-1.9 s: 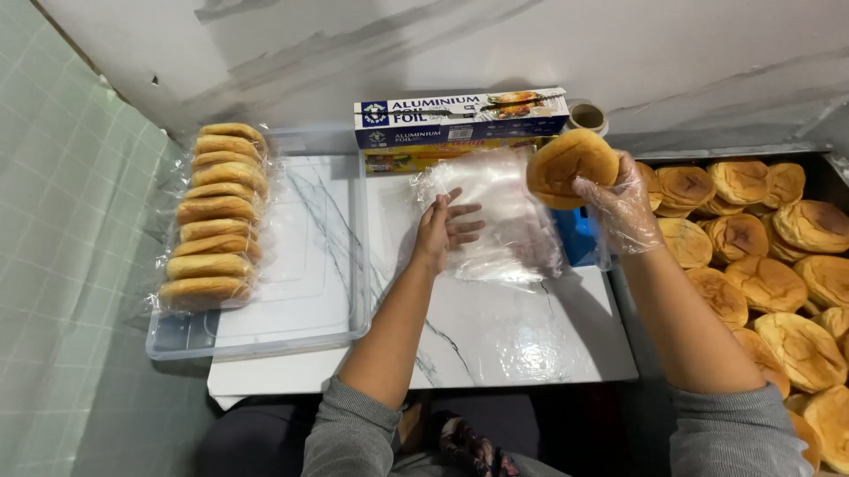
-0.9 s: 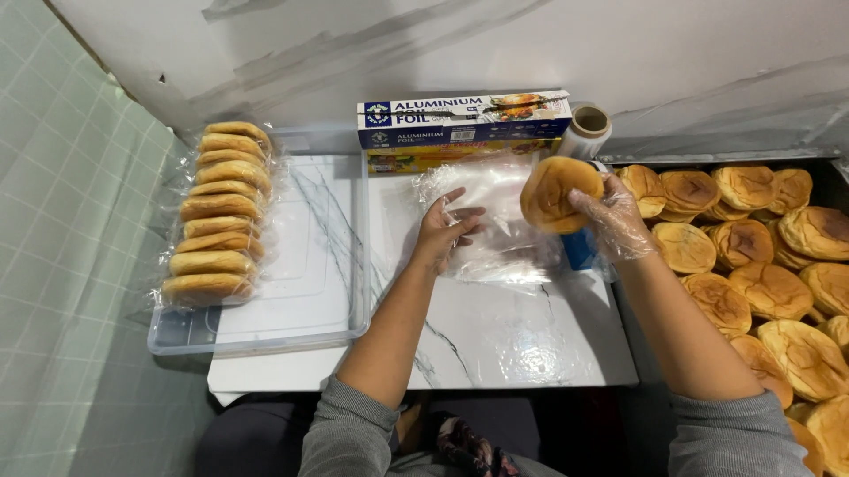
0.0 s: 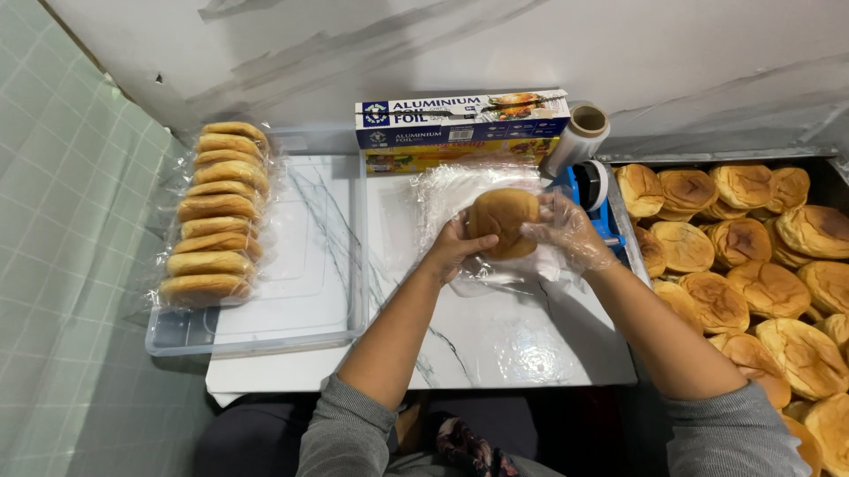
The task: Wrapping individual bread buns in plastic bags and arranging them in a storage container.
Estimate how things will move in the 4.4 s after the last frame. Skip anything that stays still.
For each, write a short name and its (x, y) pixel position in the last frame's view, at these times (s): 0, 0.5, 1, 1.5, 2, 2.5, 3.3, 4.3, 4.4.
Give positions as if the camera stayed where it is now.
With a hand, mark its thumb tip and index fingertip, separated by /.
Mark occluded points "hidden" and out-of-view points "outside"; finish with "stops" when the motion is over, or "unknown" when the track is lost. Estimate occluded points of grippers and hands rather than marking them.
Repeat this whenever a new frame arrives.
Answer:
round golden bread bun: (504, 223) (488, 222) (482, 220) (466, 204) (490, 216) (498, 239) (494, 237) (490, 199) (482, 207)
clear plastic bag: (511, 231) (500, 231) (494, 228) (486, 205) (499, 208) (498, 229) (496, 233) (492, 202) (488, 208)
left hand: (498, 239)/(487, 206) (495, 241)/(486, 210) (487, 231)/(477, 211) (474, 214)/(456, 194) (486, 216)/(470, 192) (479, 212)/(477, 194) (446, 197)/(468, 197) (461, 197)/(464, 196) (461, 198)/(463, 199)
right hand: (521, 232)/(529, 201) (512, 237)/(520, 205) (524, 226)/(517, 224) (543, 205)/(549, 201) (533, 197)/(518, 193) (521, 216)/(516, 213) (524, 209)/(512, 207) (529, 210)/(525, 212) (530, 213)/(522, 214)

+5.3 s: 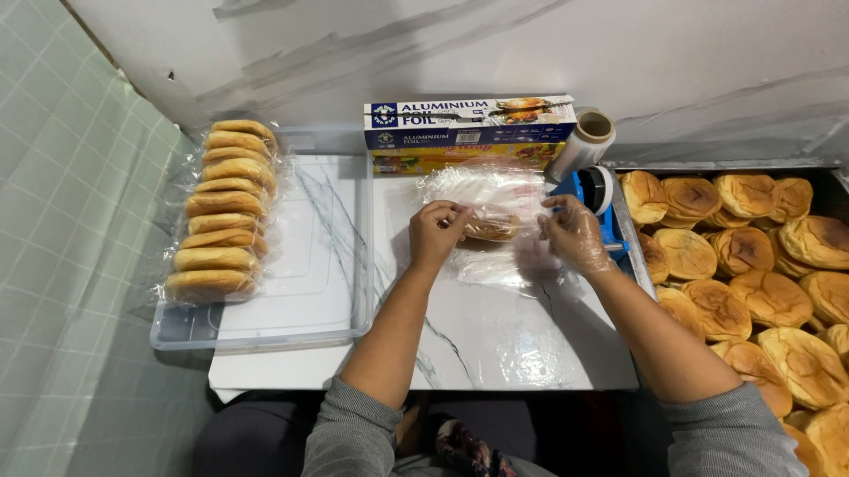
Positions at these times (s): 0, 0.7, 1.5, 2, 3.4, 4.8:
round golden bread bun: (488, 225) (487, 229) (482, 219) (485, 229) (461, 213) (464, 212)
clear plastic bag: (494, 223) (491, 228) (483, 219) (487, 232) (462, 211) (467, 211)
left hand: (470, 212)/(462, 227) (460, 226)/(461, 237) (456, 207)/(469, 215) (488, 225)/(484, 214) (441, 199)/(455, 203) (462, 206)/(458, 204)
right hand: (545, 222)/(543, 207) (533, 213)/(530, 210) (499, 242)/(498, 213) (501, 230)/(493, 219) (518, 232)/(525, 232) (509, 232)/(513, 213)

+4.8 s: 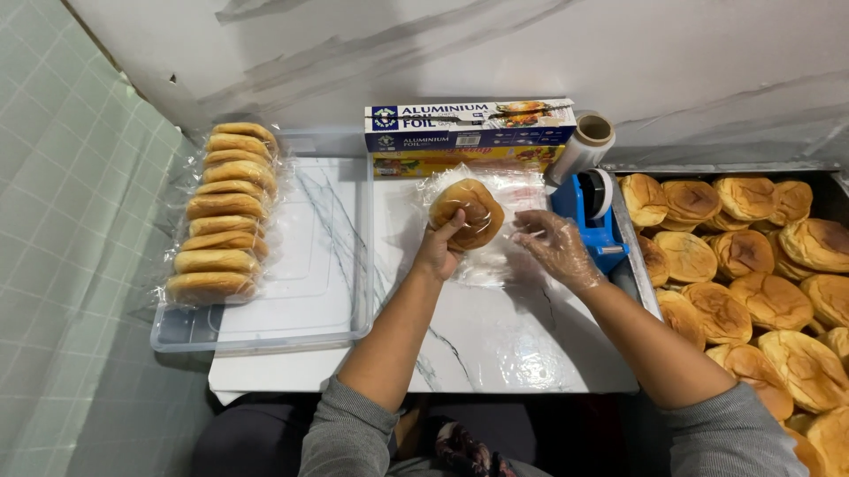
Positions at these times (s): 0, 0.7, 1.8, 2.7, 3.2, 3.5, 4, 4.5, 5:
round golden bread bun: (466, 215) (471, 219) (472, 217) (503, 251) (502, 255) (500, 253) (492, 238) (465, 263) (211, 304)
clear plastic bag: (468, 213) (475, 219) (474, 217) (503, 255) (504, 258) (503, 256) (492, 242) (470, 263) (214, 305)
left hand: (464, 209)/(459, 207) (472, 215)/(466, 209) (465, 211)/(466, 207) (510, 262)/(504, 221) (508, 260)/(508, 237) (503, 259)/(503, 236) (501, 243)/(493, 219) (467, 304)/(470, 255) (207, 333)/(229, 288)
right hand: (510, 235)/(514, 216) (509, 245)/(509, 235) (508, 244)/(507, 237) (514, 224)/(512, 219) (522, 223)/(525, 218) (544, 209)/(551, 203) (512, 250)/(512, 238) (508, 263)/(503, 241) (515, 255)/(505, 236)

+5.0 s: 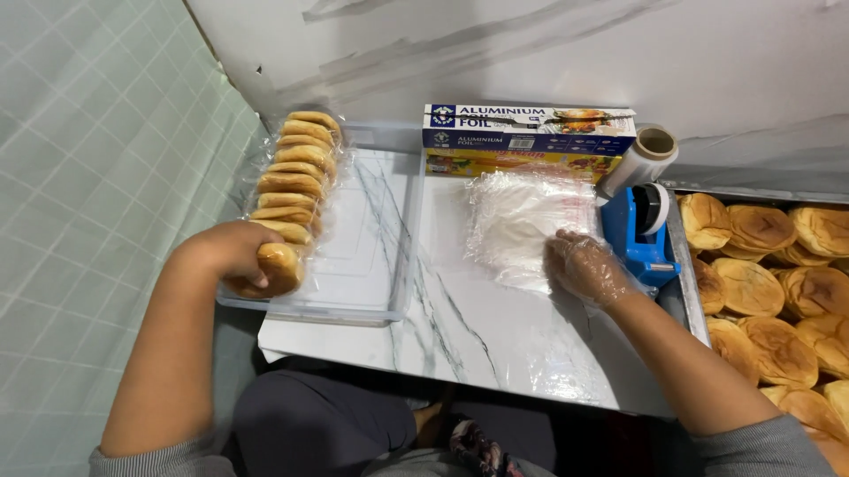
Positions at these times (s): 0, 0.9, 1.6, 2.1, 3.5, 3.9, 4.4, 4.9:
left hand: (264, 294)/(286, 257) (274, 300)/(284, 275) (260, 292)/(257, 265) (265, 303)/(239, 233) (289, 294)/(278, 293) (296, 298)/(299, 302) (298, 299)/(294, 305) (284, 291)/(284, 294)

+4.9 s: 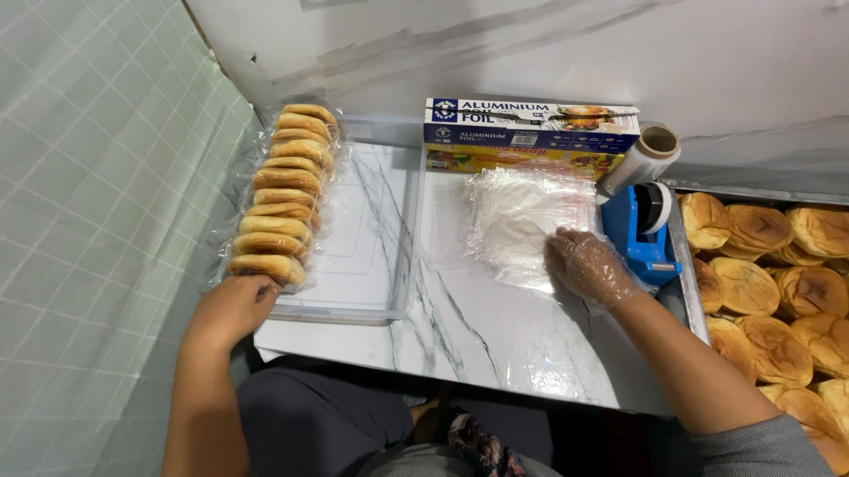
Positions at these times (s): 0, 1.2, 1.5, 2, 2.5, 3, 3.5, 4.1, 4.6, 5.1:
clear plastic bag: hidden (534, 229) (534, 229) (534, 229) (545, 233) (546, 228) (554, 227) (560, 238) (553, 243) (555, 246)
left hand: (276, 290)/(277, 293) (540, 243)/(554, 224) (541, 251)/(544, 238) (540, 251)/(543, 239) (534, 240)/(542, 232) (506, 207)/(521, 201) (542, 227)/(535, 196) (539, 229)/(533, 214) (535, 229)/(519, 226) (534, 231)/(508, 229)
right hand: (554, 260)/(549, 238) (560, 249)/(552, 242) (561, 250)/(551, 242) (564, 247)/(559, 242) (567, 235)/(569, 226) (583, 220)/(578, 220) (599, 214)/(606, 192) (584, 224)/(597, 222) (583, 227)/(570, 218) (582, 228)/(563, 215)

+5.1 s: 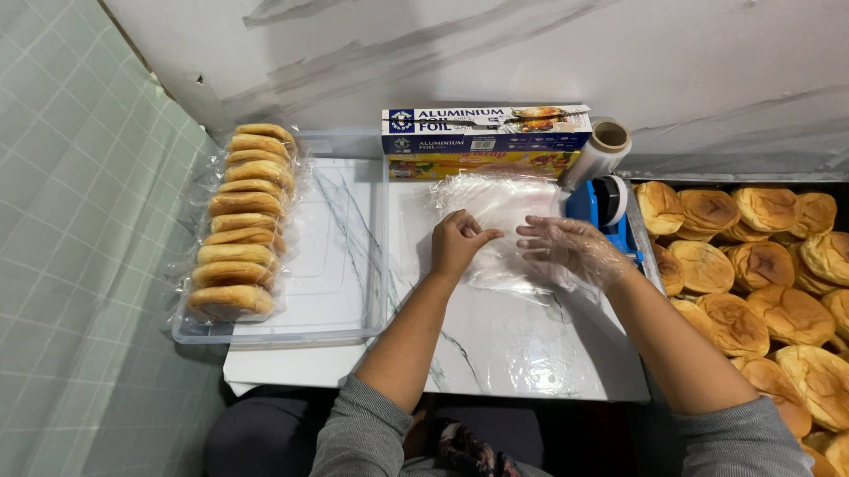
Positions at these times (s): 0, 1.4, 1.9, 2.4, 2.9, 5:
clear plastic bag: (523, 248) (527, 263) (526, 264) (528, 266) (524, 260) (501, 225)
left hand: (501, 234)/(476, 235) (513, 257)/(517, 235) (516, 271)/(520, 241) (521, 275)/(526, 239) (511, 236)/(513, 209) (445, 204)/(466, 188)
right hand: (546, 228)/(527, 217) (545, 248)/(522, 205) (547, 234)/(509, 233) (561, 223)/(521, 202) (540, 238)/(504, 223) unknown

